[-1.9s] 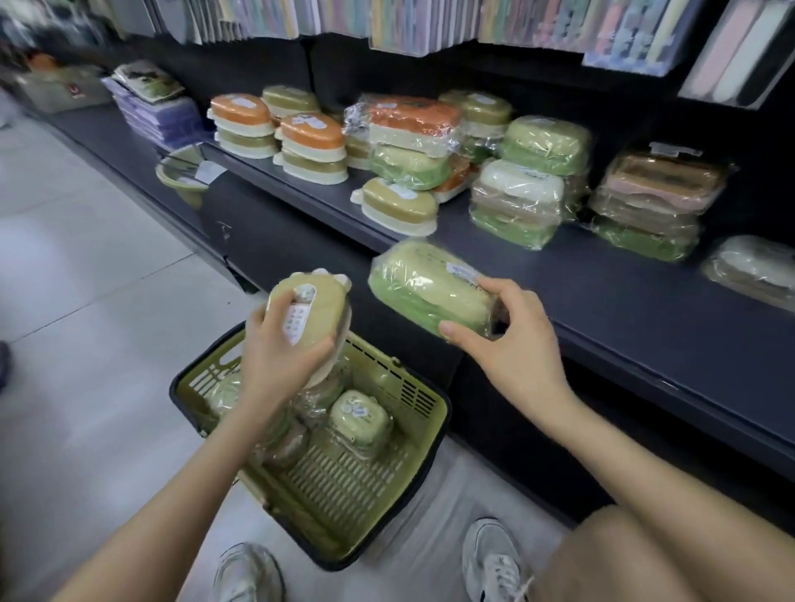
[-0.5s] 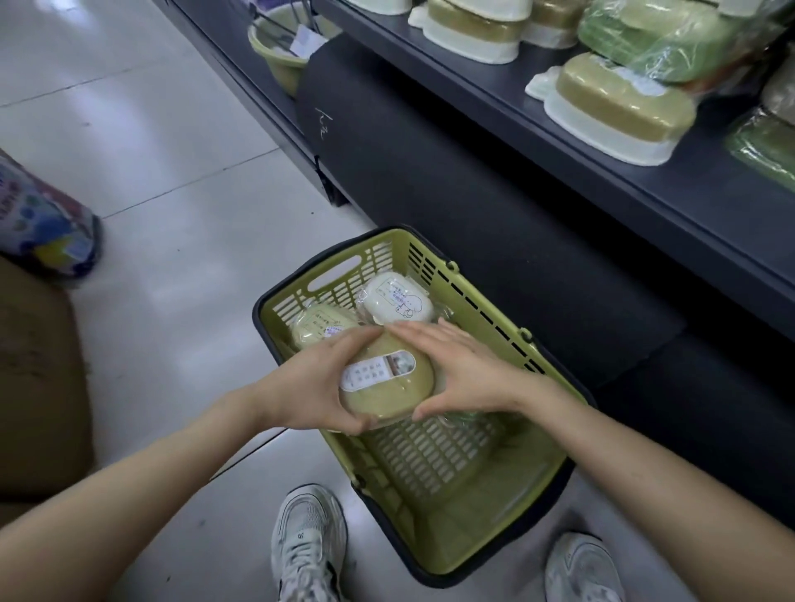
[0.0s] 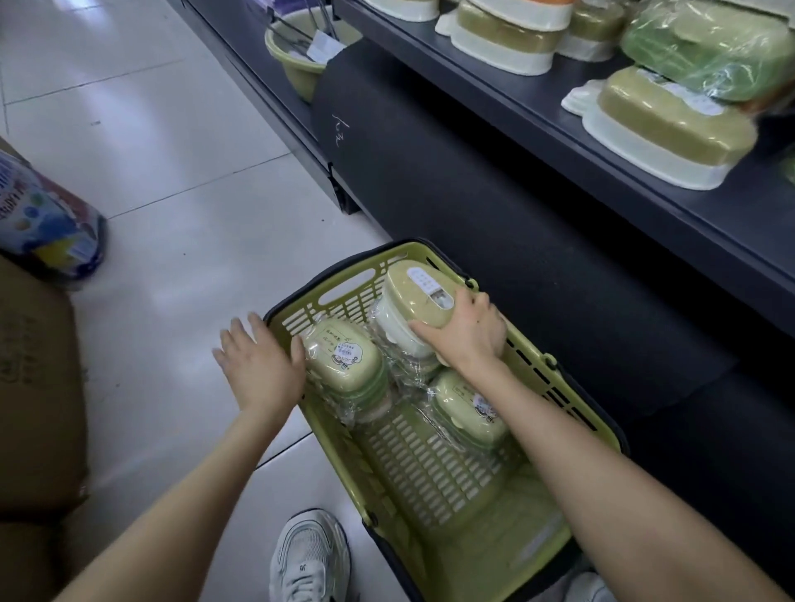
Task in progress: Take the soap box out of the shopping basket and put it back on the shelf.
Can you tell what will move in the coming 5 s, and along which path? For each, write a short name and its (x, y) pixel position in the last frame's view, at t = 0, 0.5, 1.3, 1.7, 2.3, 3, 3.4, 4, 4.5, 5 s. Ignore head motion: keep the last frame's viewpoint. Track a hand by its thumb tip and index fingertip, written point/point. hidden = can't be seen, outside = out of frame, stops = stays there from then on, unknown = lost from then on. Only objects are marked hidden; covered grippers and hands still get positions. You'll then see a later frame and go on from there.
wrapped white soap box: outside outside outside outside outside outside outside outside outside (436, 322)
wrapped pink and amber soap box: outside outside outside outside outside outside outside outside outside (673, 446)
left hand: (295, 340)/(254, 324) (299, 348)/(258, 334) outside/(787, 224) outside outside outside outside outside outside (461, 397)/(391, 288)
right hand: (408, 319)/(459, 289) (411, 318)/(454, 282) outside outside outside outside outside outside outside (660, 512)/(700, 374)

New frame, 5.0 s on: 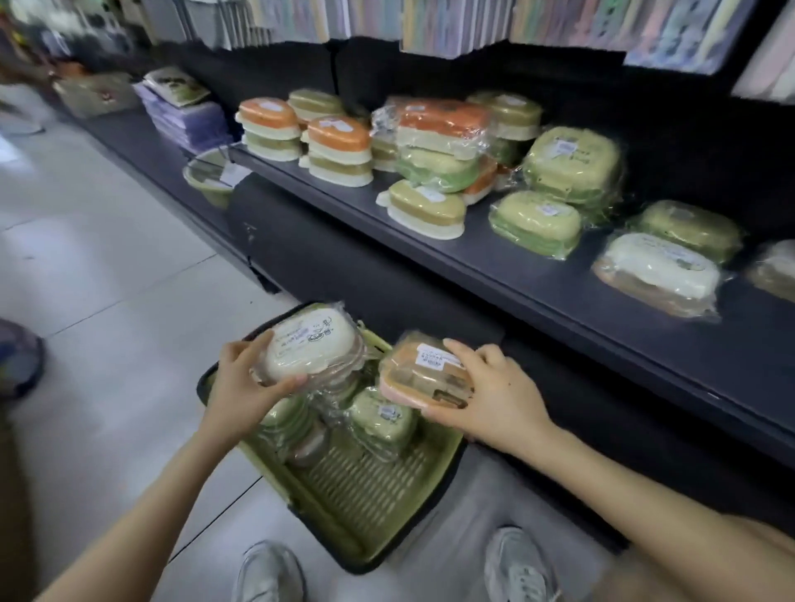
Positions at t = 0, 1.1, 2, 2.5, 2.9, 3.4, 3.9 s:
wrapped white soap box: (312, 346) (274, 414) (337, 461) (333, 464) stops
wrapped pink and amber soap box: (426, 374) (321, 474) hidden hidden hidden hidden hidden
left hand: (309, 374)/(274, 328) (253, 432)/(247, 390) (246, 423)/(223, 411) (247, 424)/(220, 406) (257, 402)/(241, 399) (452, 294)/(442, 289) (553, 239)/(548, 209)
right hand: (419, 407)/(442, 335) (336, 447)/(343, 443) (315, 482)/(354, 445) (322, 472)/(349, 444) (362, 403)/(375, 393) (590, 289)/(616, 273) (644, 278)/(670, 262)

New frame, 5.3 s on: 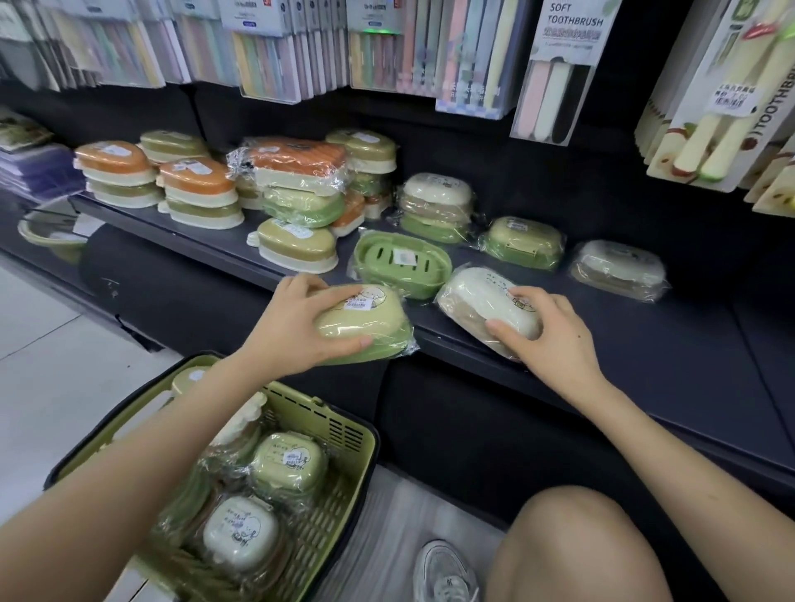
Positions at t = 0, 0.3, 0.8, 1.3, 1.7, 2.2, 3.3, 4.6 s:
wrapped green soap box: (364, 323) (257, 349) (131, 474) (130, 507) (225, 475) (284, 447) stops
wrapped white soap box: (491, 310) (421, 314) (268, 488) (224, 525) (229, 531) stops
wrapped green soap box: (400, 263) (400, 263) (400, 263) (400, 263) (400, 263) (400, 263) (423, 271) (362, 297)
wrapped green soap box: (523, 242) (523, 242) (523, 242) (523, 242) (523, 242) (523, 242) (523, 242) (503, 271)
left hand: (371, 343)/(360, 284) (256, 375)/(244, 314) (135, 498)/(125, 449) (130, 521)/(120, 484) (206, 495)/(202, 448) (127, 527)/(75, 521) (401, 306)/(378, 238) (375, 338)/(343, 258)
right hand: (490, 322)/(506, 289) (418, 337)/(436, 293) (252, 507)/(274, 473) (222, 487)/(242, 463) (231, 499)/(237, 444) (277, 475)/(302, 426) (435, 258)/(442, 264) (491, 289)/(526, 260)

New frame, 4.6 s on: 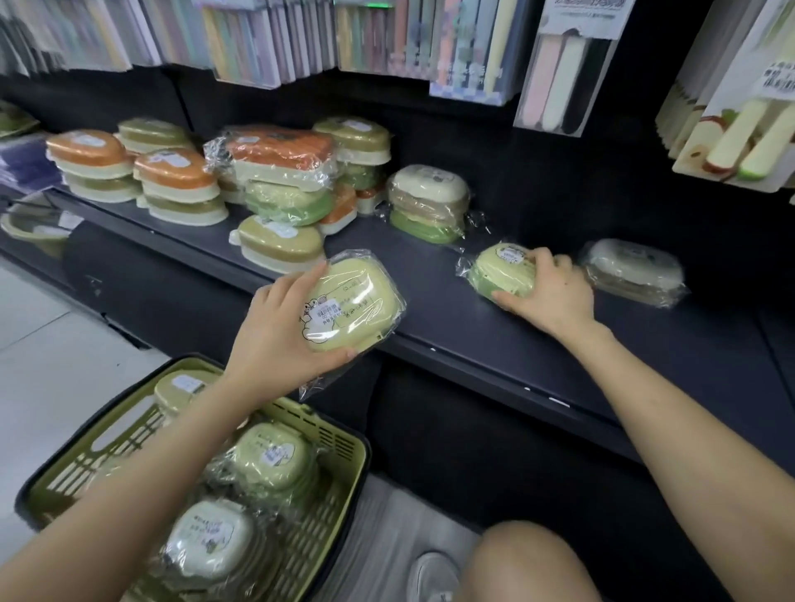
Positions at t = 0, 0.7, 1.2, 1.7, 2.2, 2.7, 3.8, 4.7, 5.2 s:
wrapped green soap box: (349, 304) (187, 514) (202, 530) (209, 521) stops
wrapped green soap box: (504, 272) (270, 426) (257, 443) (275, 448) stops
wrapped white soap box: (634, 271) (634, 271) (634, 271) (634, 271) (630, 268) (541, 285) (526, 289) (272, 472) (232, 409)
wrapped white soap box: (429, 192) (429, 192) (429, 192) (429, 192) (429, 192) (431, 192) (417, 245) (169, 466) (192, 511)
left hand: (359, 354)/(325, 263) (171, 560)/(195, 469) (177, 542)/(220, 479) (246, 432)/(252, 412) (418, 299)/(416, 279) (439, 230)/(425, 191) (423, 263)/(417, 210) (170, 508)/(166, 430) (165, 526)/(215, 477)
right hand: (491, 294)/(530, 261) (247, 450)/(283, 401) (235, 472)/(264, 414) (325, 350)/(338, 340) (582, 291)/(627, 263) (531, 275)/(555, 264) (505, 296)/(529, 259) (249, 513)/(284, 453) (216, 433)/(249, 391)

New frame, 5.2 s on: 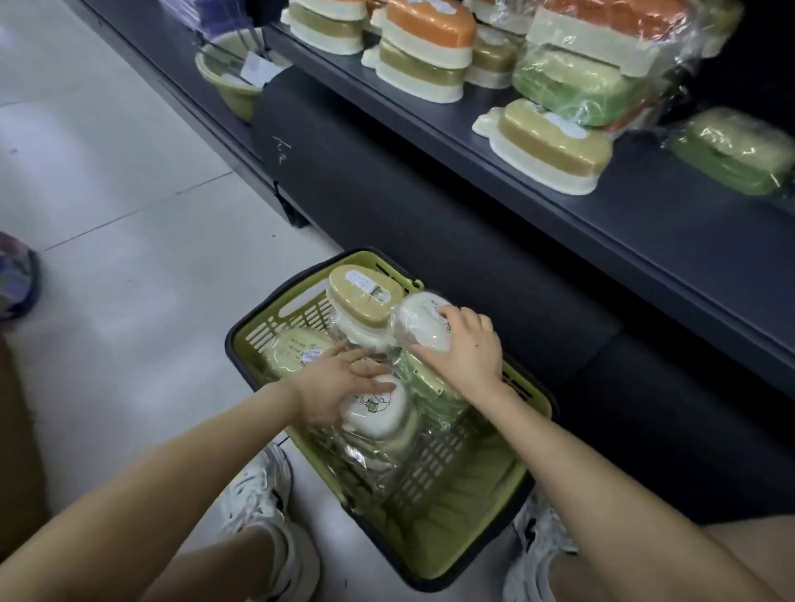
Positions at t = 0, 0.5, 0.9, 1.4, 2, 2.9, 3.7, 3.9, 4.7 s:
wrapped orange wavy-lid soap box: (609, 25) (609, 25) (609, 25) (611, 2) (771, 118) (668, 189) (367, 335) (356, 352) (380, 375)
wrapped green soap box: (579, 86) (579, 86) (579, 86) (577, 82) (591, 76) (391, 294) (291, 333) (291, 335) (297, 344)
olive oval soap box with white base: (549, 145) (549, 145) (549, 145) (549, 145) (549, 145) (549, 145) (549, 145) (549, 145) (492, 126)
left hand: (350, 412)/(398, 383) (361, 349)/(392, 313) (480, 143)/(473, 104) (581, 57)/(519, 11) (598, 46)/(531, 41) (383, 295)/(353, 259) (288, 336)/(262, 308) (287, 336)/(261, 304) (357, 221)/(338, 195)
right hand: (411, 342)/(442, 308) (441, 278)/(463, 253) (610, 61)/outside (617, 44)/(662, 11) (784, 144)/outside (638, 221)/(698, 156) (350, 368)/(383, 304) (337, 383)/(371, 324) (452, 156)/(508, 104)

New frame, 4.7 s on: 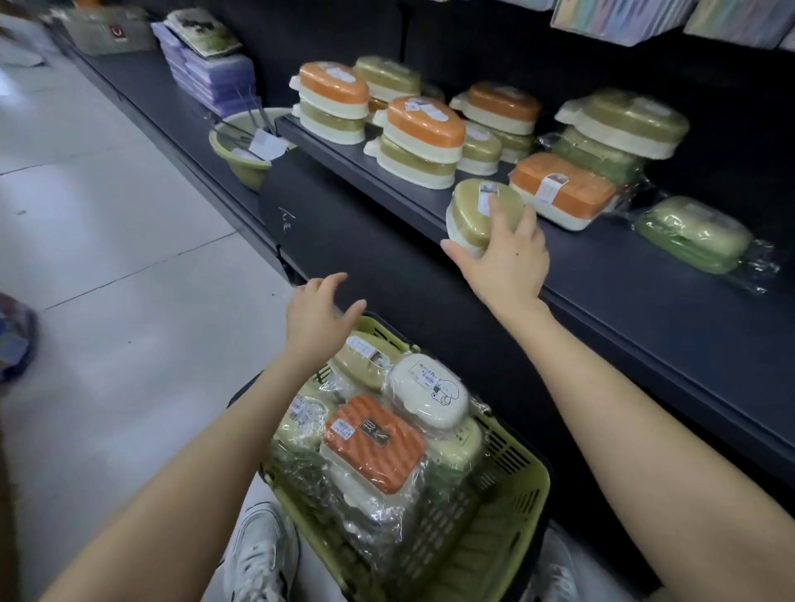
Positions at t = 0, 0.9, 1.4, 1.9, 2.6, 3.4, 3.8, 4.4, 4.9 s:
olive oval soap box with white base: (482, 215) (501, 236) (334, 295) (235, 341) (365, 418) (502, 502) (481, 512) stops
orange grid-lid soap box: (563, 190) (564, 188) (535, 210) (372, 341) (353, 345) stops
left hand: (361, 297)/(342, 272) (498, 258)/(484, 194) (334, 321)/(311, 262) (235, 376)/(211, 311) (362, 466)/(346, 373) (416, 464)/(394, 407) (409, 459)/(397, 415) (445, 422)/(427, 388) (519, 296)/(510, 284)
right hand: (447, 242)/(496, 198) (576, 211)/(617, 168) (526, 241)/(569, 204) (351, 360)/(389, 330) (393, 414)/(410, 369) (499, 494)/(521, 465) (475, 492)/(496, 474) (619, 360)/(618, 353) (671, 254)/(724, 221)

